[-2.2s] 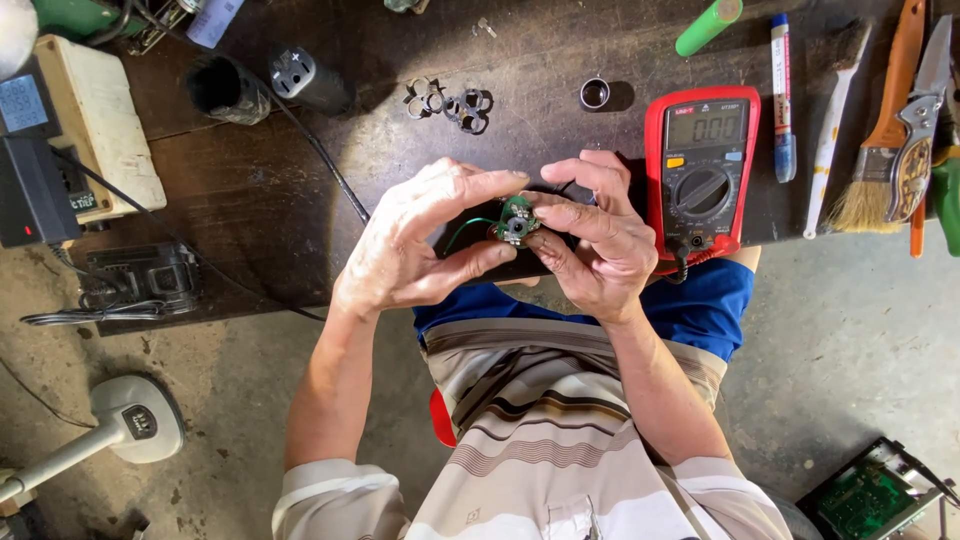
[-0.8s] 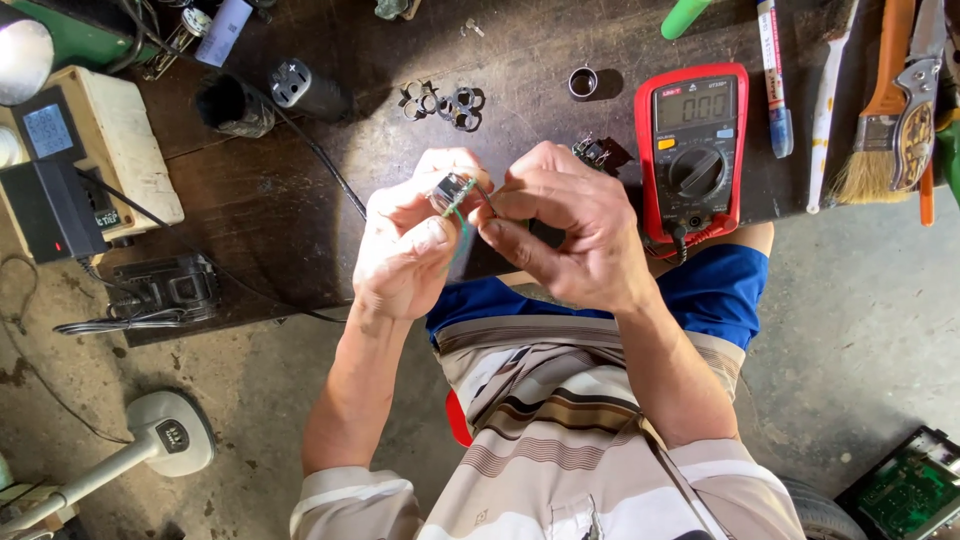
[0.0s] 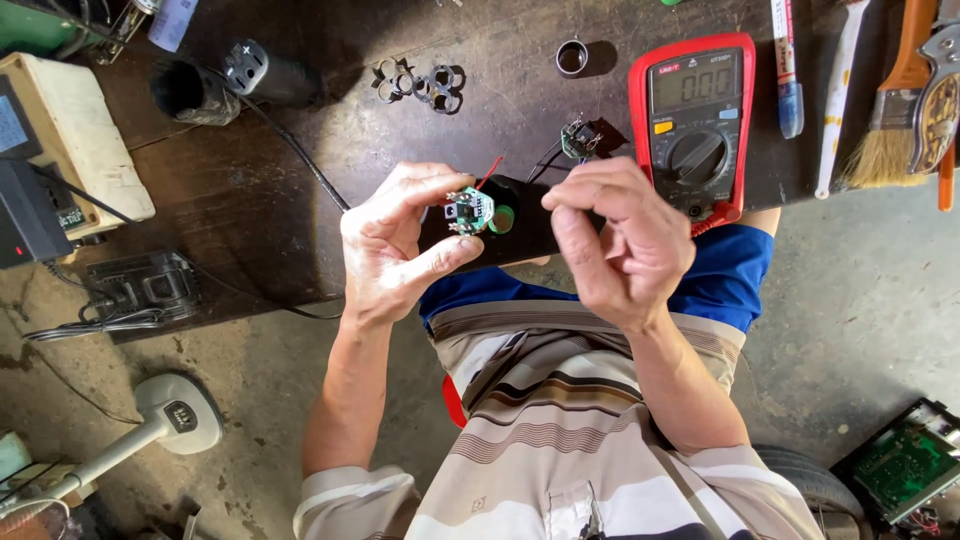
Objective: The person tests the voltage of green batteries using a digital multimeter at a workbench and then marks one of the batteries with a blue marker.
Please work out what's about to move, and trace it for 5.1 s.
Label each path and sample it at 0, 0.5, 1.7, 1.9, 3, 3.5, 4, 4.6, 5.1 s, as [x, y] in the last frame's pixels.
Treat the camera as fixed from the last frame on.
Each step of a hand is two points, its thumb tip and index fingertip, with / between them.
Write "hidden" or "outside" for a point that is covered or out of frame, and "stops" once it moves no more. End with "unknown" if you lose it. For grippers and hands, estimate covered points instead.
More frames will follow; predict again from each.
small green circuit board with red and green wires: [470, 212] [462, 214] [385, 175] [380, 143] [392, 141] stops
small green circuit board with blue and black wires: [581, 139] [581, 139] [581, 139] [581, 139] [557, 126] [576, 159] [530, 216] [501, 218] [500, 210]
left hand: [479, 241]/[466, 183] [476, 243]/[463, 182] [410, 198]/[359, 156] [391, 163]/[360, 115] [432, 231]/[427, 212] [431, 230]/[427, 200] [485, 267]/[452, 189] [491, 254]/[472, 200] [492, 241]/[482, 182]
right hand: [562, 199]/[558, 200] [497, 247]/[531, 193] [527, 252]/[532, 245] [546, 207]/[580, 190] [573, 143]/[570, 121] [619, 152]/[647, 171] [558, 197]/[614, 200] [524, 188]/[565, 203] [507, 173]/[534, 193]

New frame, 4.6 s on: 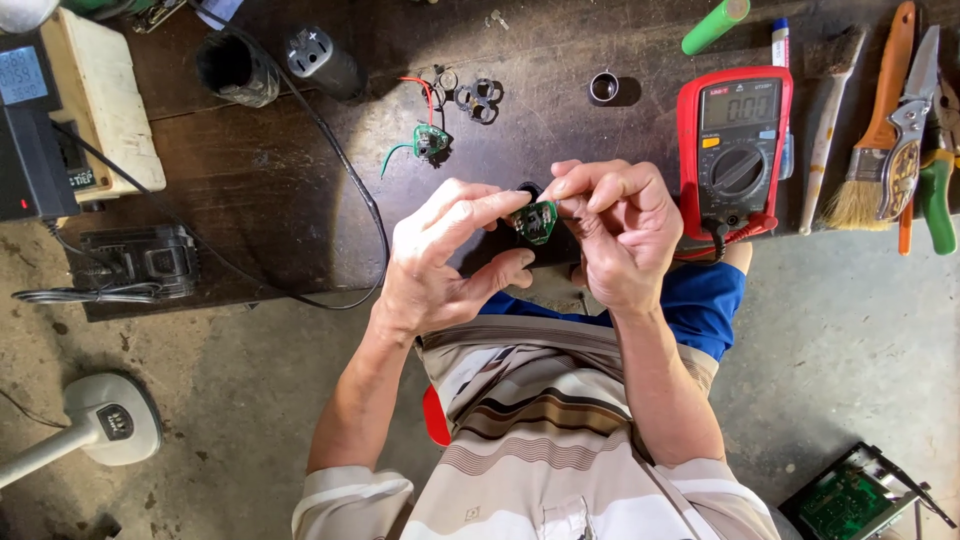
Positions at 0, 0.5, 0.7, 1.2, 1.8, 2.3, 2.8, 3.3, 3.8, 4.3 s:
small green circuit board with blue and black wires: [534, 222] [533, 214] [526, 216] [526, 213] [528, 213] [528, 214] [528, 212] [527, 213] [523, 212] [513, 209]
left hand: [531, 251]/[525, 197] [528, 241]/[532, 182] [523, 235]/[526, 183] [516, 230]/[526, 182] [517, 228]/[522, 183] [519, 231]/[524, 186] [521, 227]/[526, 183] [519, 229]/[524, 185] [521, 231]/[521, 183] [508, 229]/[505, 178]
right hand: [561, 196]/[599, 212] [546, 181]/[571, 201] [541, 180]/[568, 189] [554, 225]/[568, 203] [540, 227]/[557, 197] [538, 227]/[557, 198] [538, 227]/[557, 199] [540, 224]/[557, 197] [545, 223]/[561, 198] [548, 230]/[560, 212]

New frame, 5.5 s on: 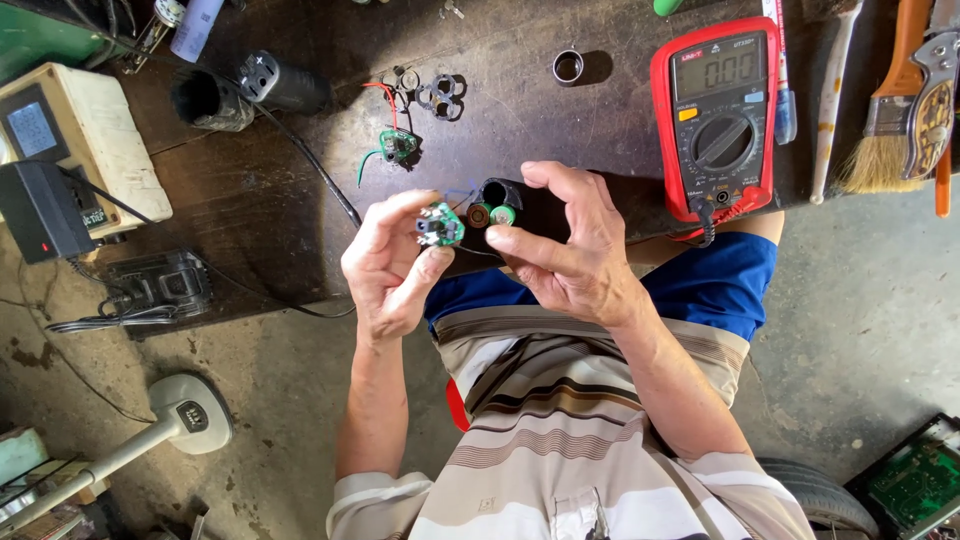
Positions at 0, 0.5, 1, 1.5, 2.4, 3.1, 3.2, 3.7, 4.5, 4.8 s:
small green circuit board with blue and black wires: [439, 226] [438, 241] [439, 240] [468, 214] [487, 215] stops
left hand: [442, 246]/[426, 190] [446, 262]/[425, 211] [447, 260]/[426, 209] [475, 234]/[455, 180] [491, 235]/[475, 185] stops
right hand: [503, 242]/[492, 238] [501, 241]/[503, 218] [506, 239]/[526, 202] [512, 230]/[545, 175] [516, 225]/[539, 172] [516, 225]/[540, 171] [515, 224]/[540, 168] [511, 226]/[536, 168] [508, 229]/[517, 204] [508, 231]/[520, 199]

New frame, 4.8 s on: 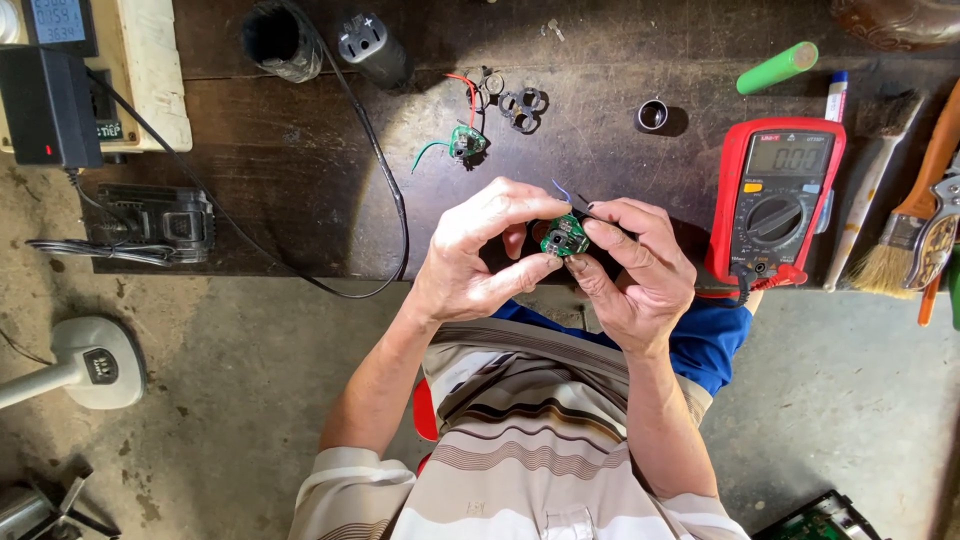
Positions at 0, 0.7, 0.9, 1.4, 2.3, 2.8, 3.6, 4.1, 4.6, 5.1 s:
small green circuit board with blue and black wires: [564, 237] [564, 242] [561, 241] [561, 240] [563, 235] [565, 232] [565, 230] [565, 235] [581, 228] [664, 220]
left hand: [559, 255]/[563, 205] [553, 264]/[560, 215] [550, 263]/[553, 210] [548, 265]/[550, 222] [534, 238]/[543, 208] [538, 236]/[547, 206] [546, 242]/[548, 207] [549, 243]/[553, 210] [553, 246]/[561, 205] [538, 224]/[559, 216]
right hand: [570, 252]/[591, 225] [569, 254]/[590, 229] [575, 254]/[590, 233] [575, 255]/[591, 235] [577, 260]/[590, 239] [576, 256]/[589, 238] [580, 255]/[592, 229] [579, 261]/[579, 237] [607, 249]/[605, 243] [674, 241]/[668, 227]

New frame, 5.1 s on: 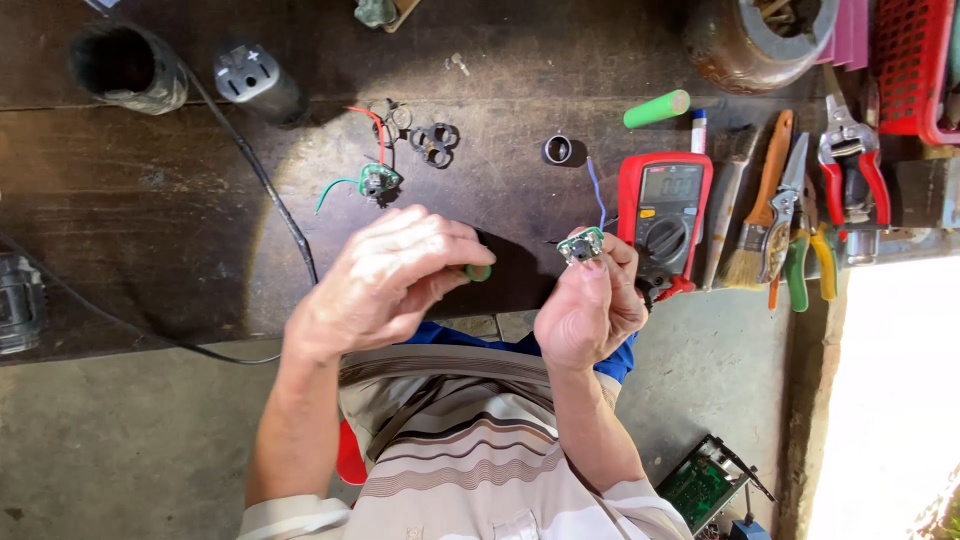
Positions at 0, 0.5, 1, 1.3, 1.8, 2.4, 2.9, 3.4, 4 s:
small green circuit board with blue and black wires: [581, 246] [576, 246] [590, 254] [587, 255] [584, 258] [586, 279] [584, 278] [571, 289] [517, 262]
left hand: [472, 269]/[493, 260] [501, 332]/[509, 318] [565, 266]/[573, 250] [561, 266]/[569, 253] [560, 268]/[568, 259] [553, 276]/[571, 272] [563, 286]/[572, 269] [548, 288]/[558, 295] [524, 327]/[541, 308]
right hand: [592, 265]/[584, 252] [591, 272]/[589, 265] [588, 270]/[573, 271] [577, 270]/[569, 279] [579, 277]/[571, 290] [590, 278]/[583, 256] [581, 286]/[569, 261] [582, 323]/[572, 288] [546, 266]/[577, 260]

